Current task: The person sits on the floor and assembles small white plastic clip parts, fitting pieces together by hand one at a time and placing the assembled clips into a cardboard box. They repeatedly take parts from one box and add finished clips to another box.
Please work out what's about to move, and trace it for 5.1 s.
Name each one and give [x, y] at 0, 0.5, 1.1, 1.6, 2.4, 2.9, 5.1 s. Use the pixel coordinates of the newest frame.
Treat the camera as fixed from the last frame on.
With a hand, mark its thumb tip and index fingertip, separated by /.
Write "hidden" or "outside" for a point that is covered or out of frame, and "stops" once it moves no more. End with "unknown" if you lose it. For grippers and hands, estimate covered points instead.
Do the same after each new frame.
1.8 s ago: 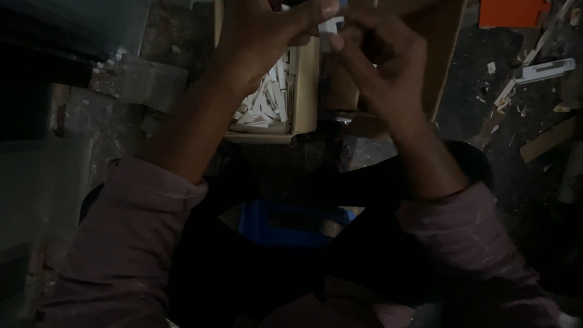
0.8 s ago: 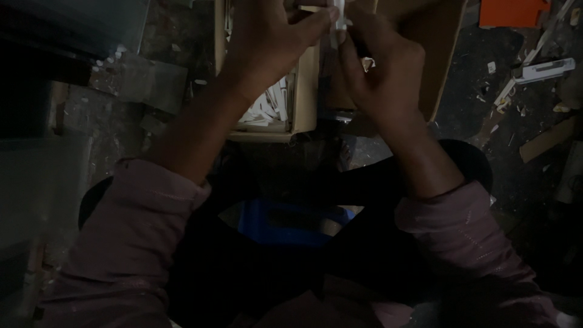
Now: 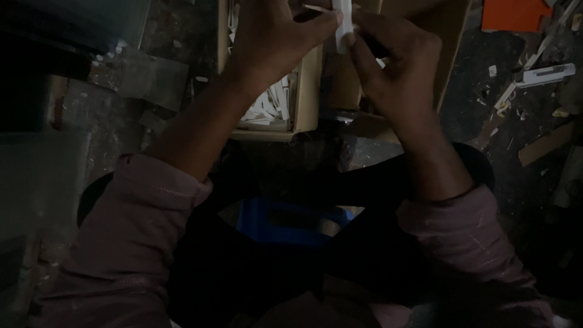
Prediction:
left hand: [336, 16]/outside [343, 18]/outside [344, 23]/outside [332, 19]/[327, 0] [334, 12]/[342, 0] outside unknown
right hand: [354, 38]/[356, 18] [352, 40]/[355, 21] [352, 42]/[354, 4] [352, 44]/[350, 7] [348, 41]/[353, 14] [359, 33]/[353, 16] [373, 25]/[366, 26]

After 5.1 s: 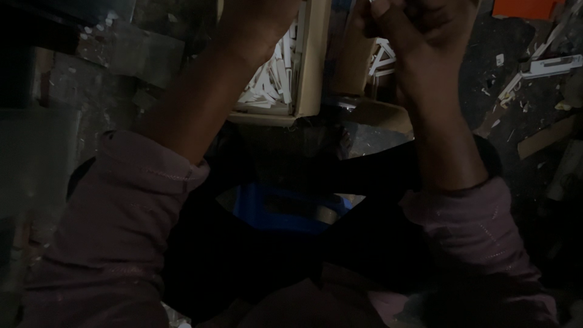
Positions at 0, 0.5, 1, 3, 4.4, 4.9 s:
right hand: [385, 6]/[377, 7] [402, 14]/[398, 13] [428, 38]/[434, 30] [384, 26]/[388, 21] [384, 28]/[385, 27] [376, 25]/[374, 28]

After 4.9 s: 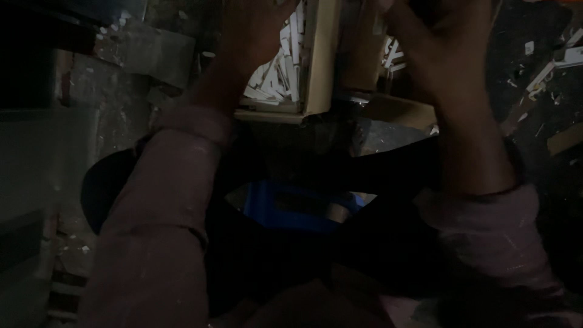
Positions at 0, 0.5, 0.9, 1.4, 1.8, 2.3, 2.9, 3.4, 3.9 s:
slotted white plastic clip body: hidden [371, 18] [367, 19] [356, 22] [349, 24] [338, 8] [334, 10] outside outside
right hand: [391, 4]/[388, 8] [380, 11]/[375, 10] [375, 13]/[374, 6] [365, 14]/[366, 17] [361, 18]/[368, 25] [354, 1]/[343, 10] [345, 20]/[329, 15] outside [362, 13]/outside

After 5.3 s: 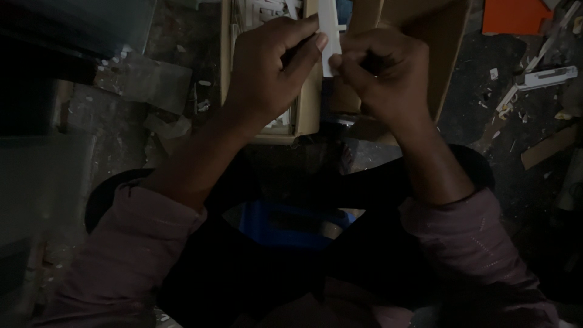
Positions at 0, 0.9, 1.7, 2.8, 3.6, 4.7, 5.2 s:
slotted white plastic clip body: [328, 36] [323, 24] [324, 26] [334, 40] hidden hidden hidden
left hand: [321, 44]/[322, 23] [310, 28]/[317, 10] [290, 7]/outside unknown
right hand: [336, 56]/[340, 45] [338, 58]/[329, 28] [340, 57]/[334, 38] [349, 53]/[341, 45] [436, 58]/[443, 51] unknown

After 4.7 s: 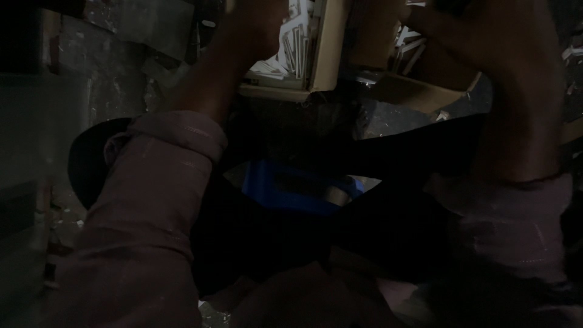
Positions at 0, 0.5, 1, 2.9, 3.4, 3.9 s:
left hand: [278, 29]/[278, 22] [259, 54]/[258, 53] [265, 36]/[267, 29] [276, 70]/[272, 61] [278, 46]/[274, 49] [284, 17]/[285, 8]

